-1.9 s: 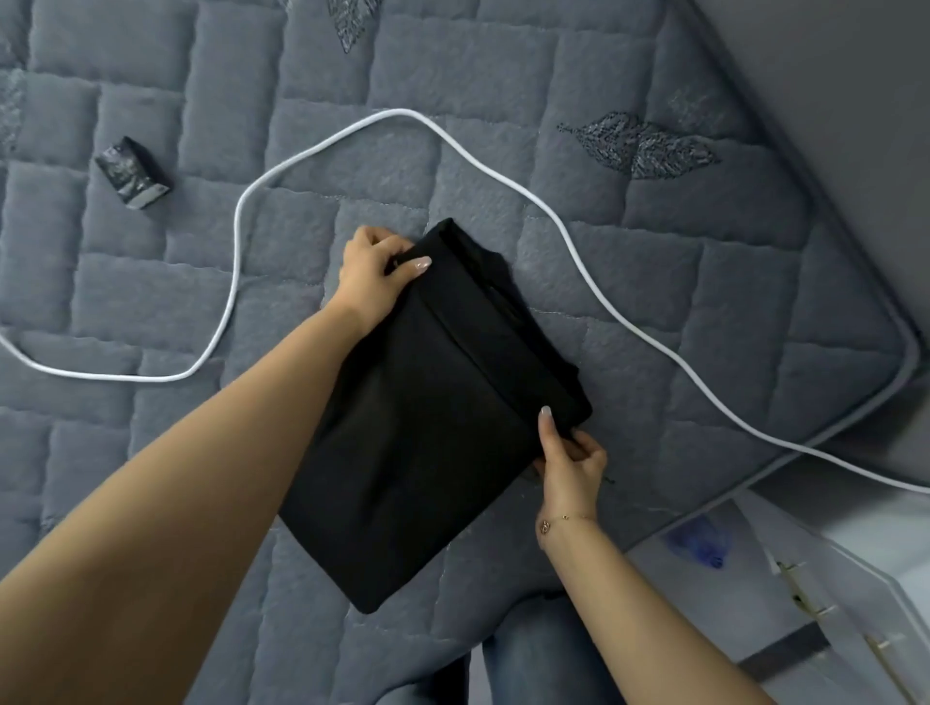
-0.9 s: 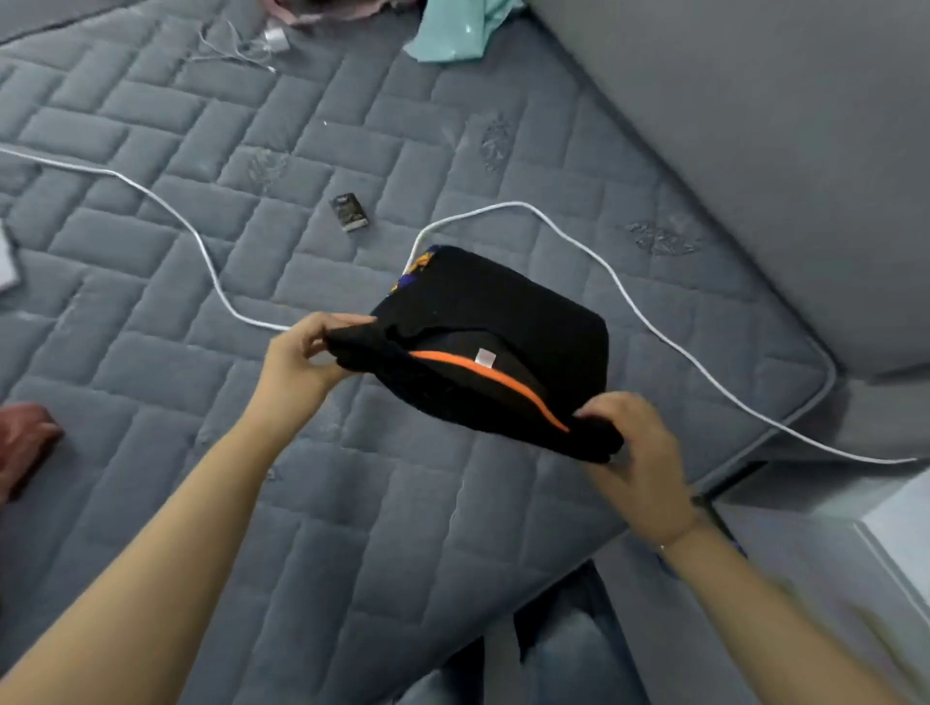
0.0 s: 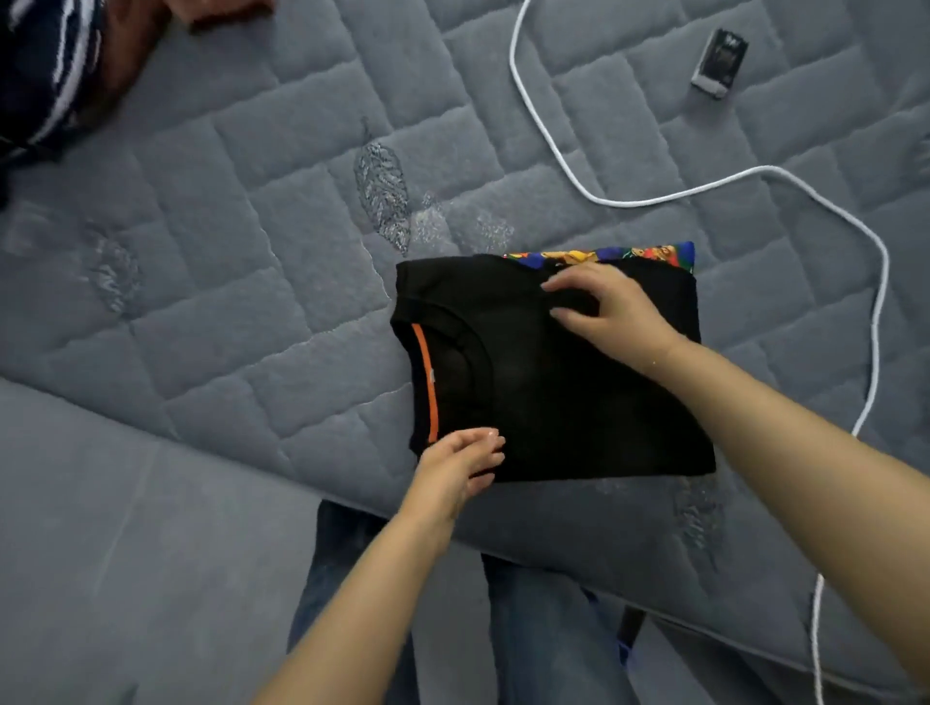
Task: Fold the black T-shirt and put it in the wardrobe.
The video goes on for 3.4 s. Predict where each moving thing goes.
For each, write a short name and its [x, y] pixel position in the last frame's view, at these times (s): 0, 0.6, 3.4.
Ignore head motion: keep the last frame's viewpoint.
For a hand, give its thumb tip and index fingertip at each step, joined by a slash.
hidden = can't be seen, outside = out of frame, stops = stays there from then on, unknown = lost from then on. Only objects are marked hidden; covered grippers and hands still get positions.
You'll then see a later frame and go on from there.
left hand: [498, 439]/[496, 433] [549, 424]/[537, 426] unknown

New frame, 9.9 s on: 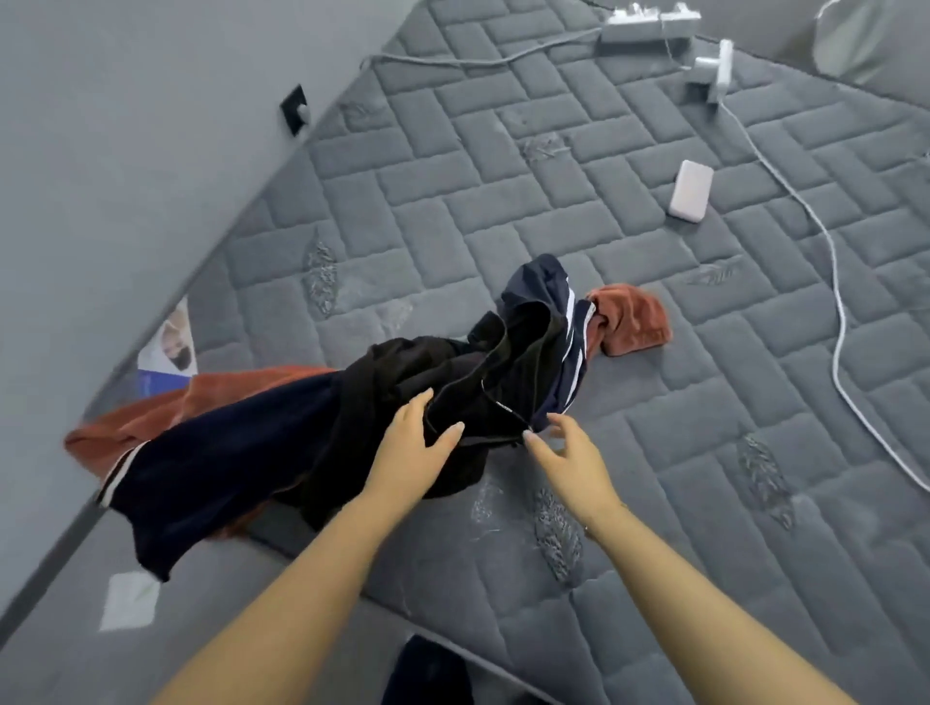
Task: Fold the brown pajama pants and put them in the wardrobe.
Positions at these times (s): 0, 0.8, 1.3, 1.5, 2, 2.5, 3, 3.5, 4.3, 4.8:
black hoodie with yellow print: [414, 395] [457, 419] [427, 380] [420, 357] [412, 338] [391, 215] [407, 214] stops
navy jacket with white stripes: [269, 443] [269, 443] [269, 443] [269, 443] [269, 443] [436, 229] [426, 332] [371, 279] [395, 304] [390, 273]
brown pajama pants: [218, 395] [218, 395] [218, 395] [218, 395] [218, 395] [430, 286] [390, 374] [390, 374] [402, 435] [478, 503]
left hand: [460, 424]/[431, 388] [570, 470]/[538, 399] [457, 283]/[470, 283] [434, 237]/[426, 247] [484, 413]/[474, 368] [398, 239]/[391, 239] [369, 408]/[354, 372] [300, 235]/[296, 231] [248, 369]/[250, 373] [432, 526]/[410, 485]
right hand: [524, 431]/[543, 414] [591, 459]/[576, 446] [590, 386]/[574, 374] [553, 411]/[560, 407] [522, 357]/[528, 371] [533, 363]/[533, 370] [461, 326]/[466, 342] [435, 329]/[432, 315] [446, 448]/[429, 451] [505, 558]/[510, 549]

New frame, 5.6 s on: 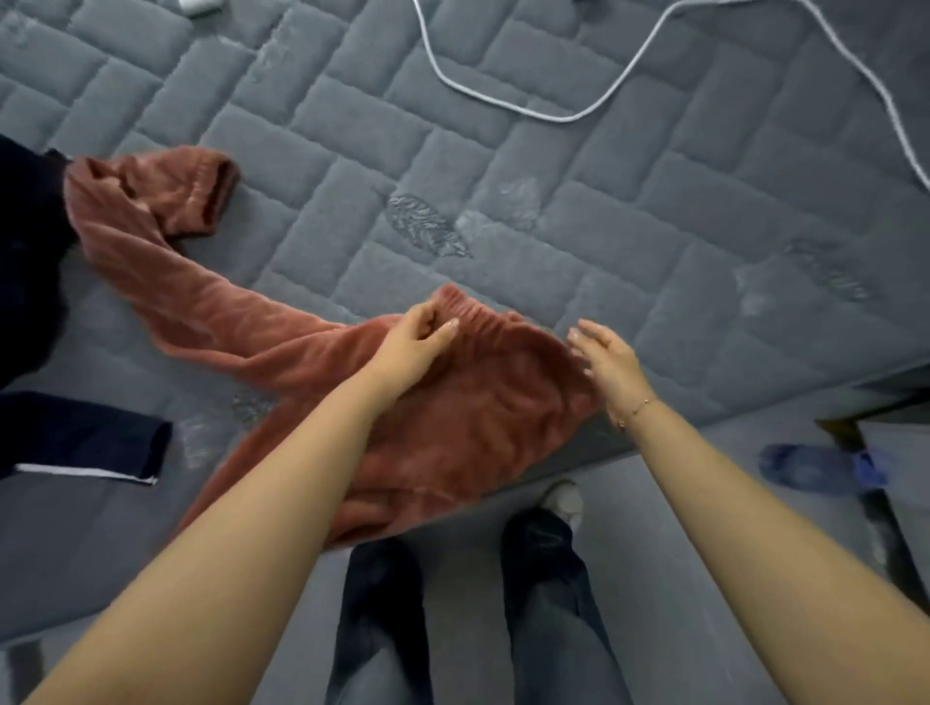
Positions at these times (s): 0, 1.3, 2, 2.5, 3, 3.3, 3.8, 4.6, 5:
brown pajama pants: [429, 414] [889, 179] outside [917, 191] [867, 189] [862, 200] [908, 209] [798, 212] [745, 228]
left hand: [457, 329]/[444, 313] [899, 48]/[893, 4] outside outside [751, 315]/[729, 272] [664, 405]/[642, 396] [655, 300]/[611, 298] [460, 370]/[442, 350] [388, 363]/[380, 371]
right hand: [567, 336]/[570, 324] outside outside outside [865, 328]/[864, 349] [738, 388]/[723, 397] [727, 397]/[696, 393] [568, 414]/[565, 414] [487, 423]/[486, 432]

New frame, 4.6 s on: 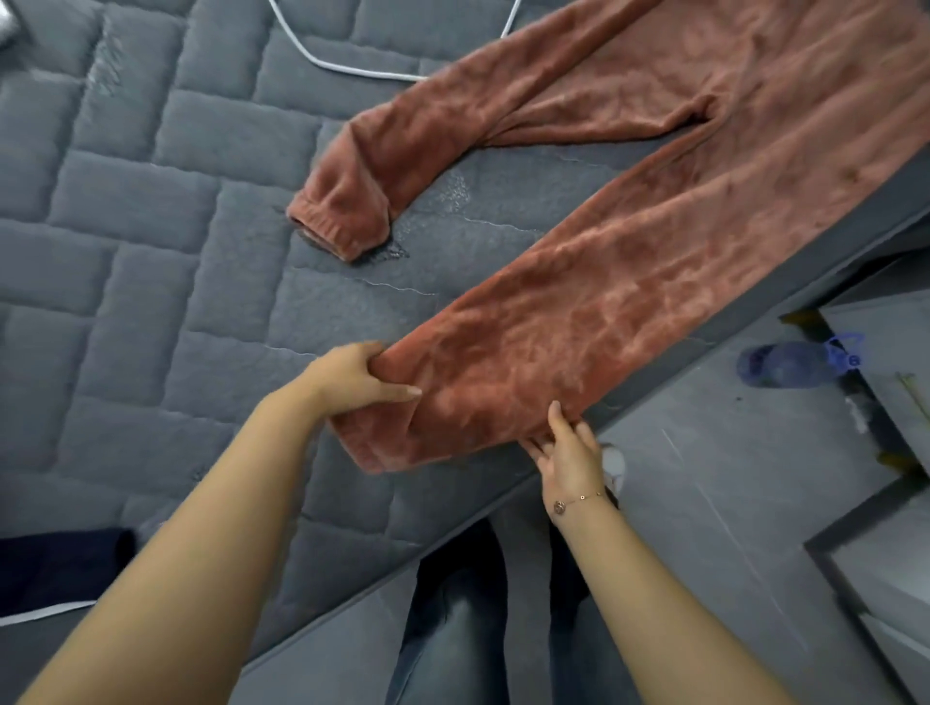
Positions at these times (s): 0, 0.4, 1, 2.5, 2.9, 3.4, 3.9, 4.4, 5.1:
brown pajama pants: [734, 131] [685, 163] [664, 131] [614, 256] [613, 278] [674, 228] [674, 228] [740, 188] [749, 208]
left hand: [423, 392]/[398, 374] [345, 404]/[338, 414] [358, 280]/[333, 273] [358, 448]/[345, 414] [382, 452]/[352, 432] [476, 381]/[443, 351] [804, 188]/[771, 155] [857, 183]/[854, 178] [789, 123]/[762, 133]
right hand: [549, 401]/[545, 401] [468, 434]/[470, 442] [486, 328]/[487, 323] [567, 314]/[565, 324] [564, 361]/[560, 365] [644, 317]/[644, 316] [875, 83]/[854, 103] outside [905, 81]/[921, 20]

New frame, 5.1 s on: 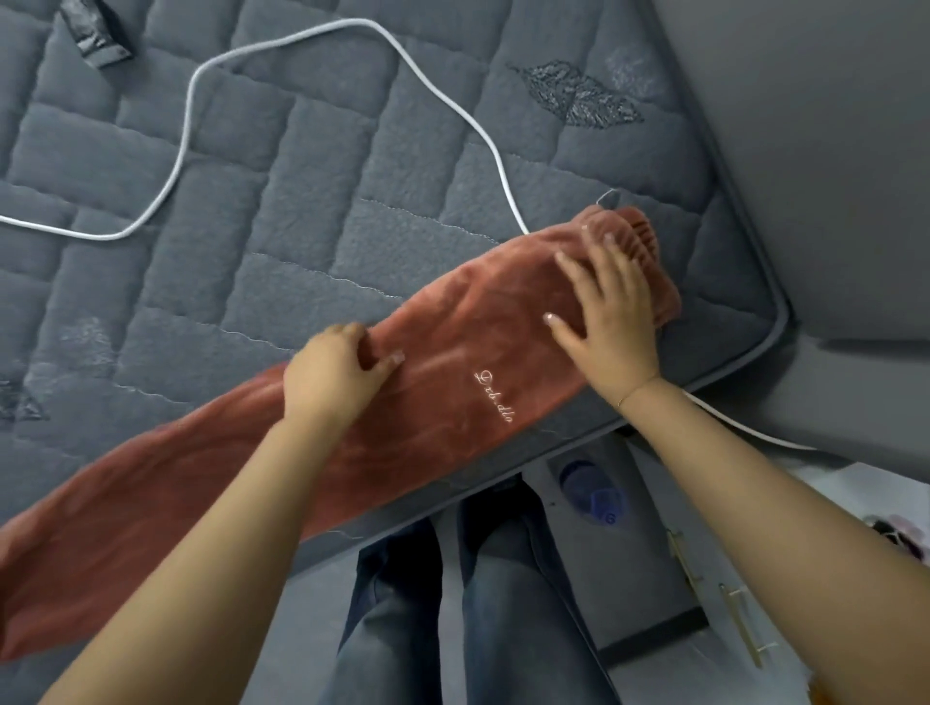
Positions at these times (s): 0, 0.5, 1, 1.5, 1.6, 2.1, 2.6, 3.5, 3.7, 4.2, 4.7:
brown pajama pants: [392, 414] [374, 427] [366, 383] [363, 414] [355, 422] [211, 493] [190, 504] [159, 518] [172, 515] [83, 561] [64, 566]
left hand: [402, 352]/[366, 362] [388, 330]/[380, 357] [355, 278]/[333, 262] [411, 401]/[387, 388] [411, 416]/[396, 393] [221, 433]/[268, 419] [306, 438]/[251, 454] [223, 509]/[231, 501] [243, 450]/[221, 456] outside [29, 568]/outside
right hand: [550, 313]/[567, 251] [539, 342]/[555, 277] [580, 287]/[586, 238] [603, 274]/[616, 266] [597, 273]/[594, 268] [290, 520]/[282, 468] [398, 396]/[383, 348] [352, 417]/[337, 355] [334, 431]/[322, 360] [174, 508]/[155, 454] [154, 490]/[156, 436]

